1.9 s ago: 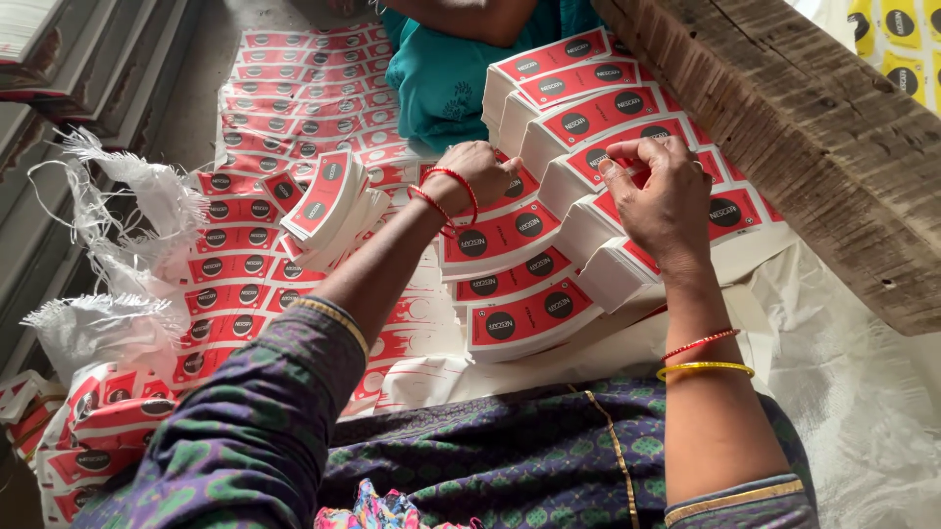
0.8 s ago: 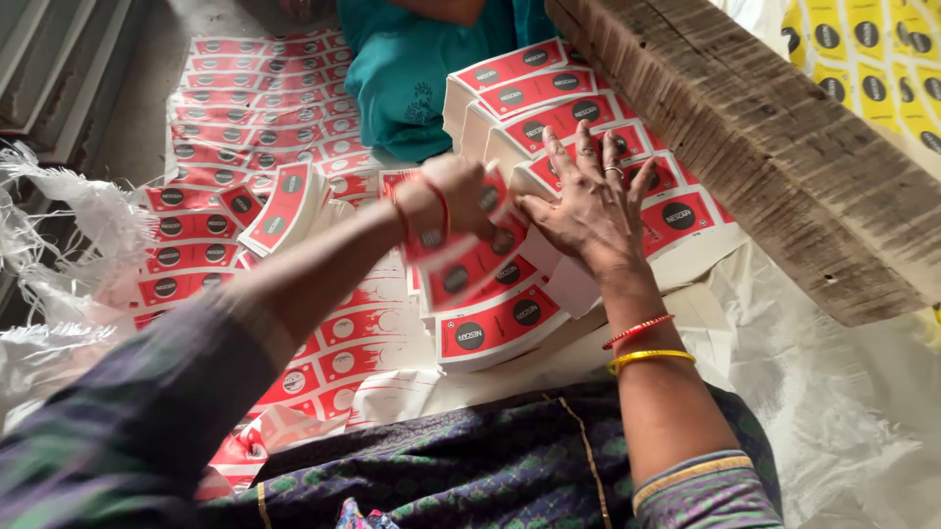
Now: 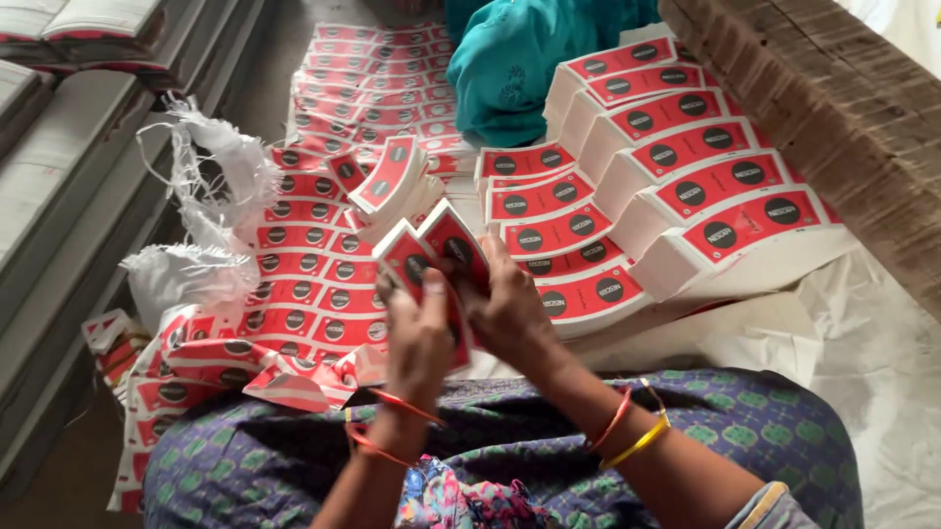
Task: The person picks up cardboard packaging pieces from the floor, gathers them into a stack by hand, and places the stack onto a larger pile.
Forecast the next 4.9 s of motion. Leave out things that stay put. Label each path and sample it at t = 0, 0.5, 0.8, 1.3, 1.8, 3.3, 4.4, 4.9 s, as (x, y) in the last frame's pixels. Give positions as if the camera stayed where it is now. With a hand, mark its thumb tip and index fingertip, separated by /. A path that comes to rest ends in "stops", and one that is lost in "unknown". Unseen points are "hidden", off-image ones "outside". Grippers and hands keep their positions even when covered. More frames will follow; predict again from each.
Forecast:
bundle of red Nescafe cup sleeves: (434, 276) (433, 294) (442, 299) (314, 231) (303, 238) (303, 238) (303, 238) hidden
bundle of red Nescafe cup sleeves: (548, 217) (548, 217) (548, 217) (548, 217) (548, 217) (540, 228) (434, 311) (306, 239)
left hand: (427, 263)/(403, 243) (393, 271)/(406, 258) (410, 266)/(436, 259) (312, 222)/(287, 226) (521, 204)/(492, 162) (549, 225)/(524, 197) (397, 291)/(406, 268) (325, 238)/(317, 236)
right hand: (448, 264)/(460, 246) (458, 233)/(469, 221) (469, 249)/(469, 242) (740, 112)/(743, 111) (667, 143)/(667, 144) (635, 164)/(645, 148) (443, 282)/(447, 247) (702, 140)/(704, 134)

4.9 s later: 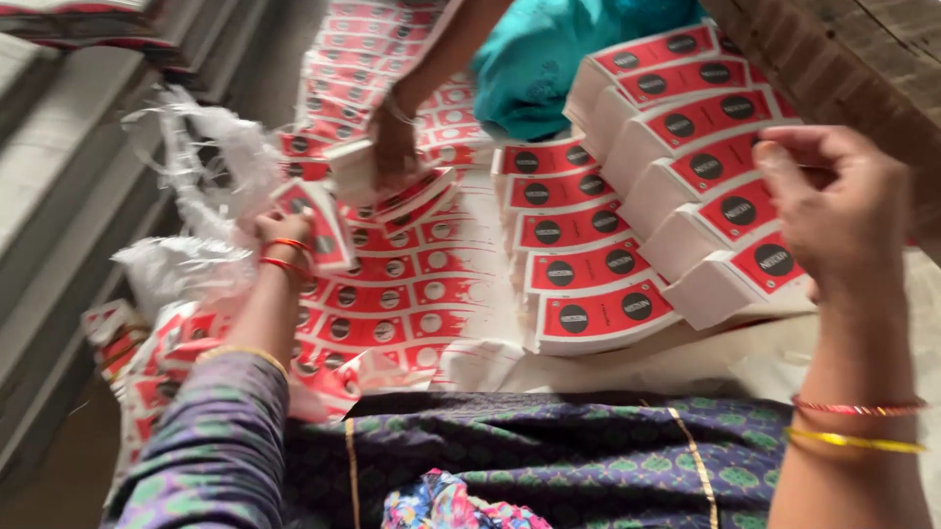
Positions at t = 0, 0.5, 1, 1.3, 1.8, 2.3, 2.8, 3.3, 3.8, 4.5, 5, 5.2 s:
bundle of red Nescafe cup sleeves: (598, 297) (598, 297) (598, 297) (613, 287) (595, 285) (622, 279) (472, 296) (473, 315) (406, 350) (314, 217) stops
left hand: (333, 222)/(324, 219) (465, 234)/(441, 202) (579, 319)/(543, 297) (552, 245)/(578, 262) (583, 244)/(570, 235) (601, 252)/(581, 252) (435, 279)/(437, 268) (491, 307)/(483, 308) (408, 308)/(430, 296) (306, 200)/(289, 199) (497, 223)/(479, 207) (534, 223)/(486, 197)
right hand: (764, 145)/(766, 138) (710, 158)/(711, 156) (712, 164)/(717, 158) (719, 164)/(722, 160) (637, 215)/(680, 153) (637, 210)/(672, 149) (571, 215)/(601, 187) (499, 288)/(531, 255) (542, 233)/(522, 229) (793, 143)/(802, 133) (712, 178)/(717, 166) (714, 180)/(720, 168)

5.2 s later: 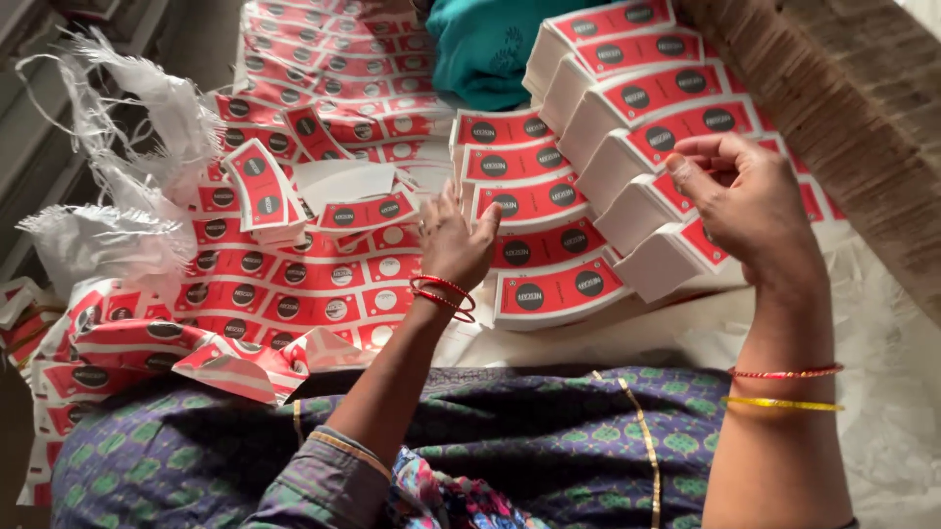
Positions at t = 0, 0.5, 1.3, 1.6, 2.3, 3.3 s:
bundle of red Nescafe cup sleeves: (513, 147) (513, 147) (513, 147) (526, 151) (528, 152) (428, 298)
left hand: (500, 208)/(452, 181) (498, 176)/(456, 178) (514, 155)/(472, 85) (543, 144)/(506, 143) (547, 195)/(512, 170) (427, 290)/(425, 275)
right hand: (671, 165)/(677, 154) (666, 166)/(673, 157) (609, 210)/(657, 139) (608, 207)/(655, 139) (610, 196)/(655, 129) (474, 257)/(468, 236)

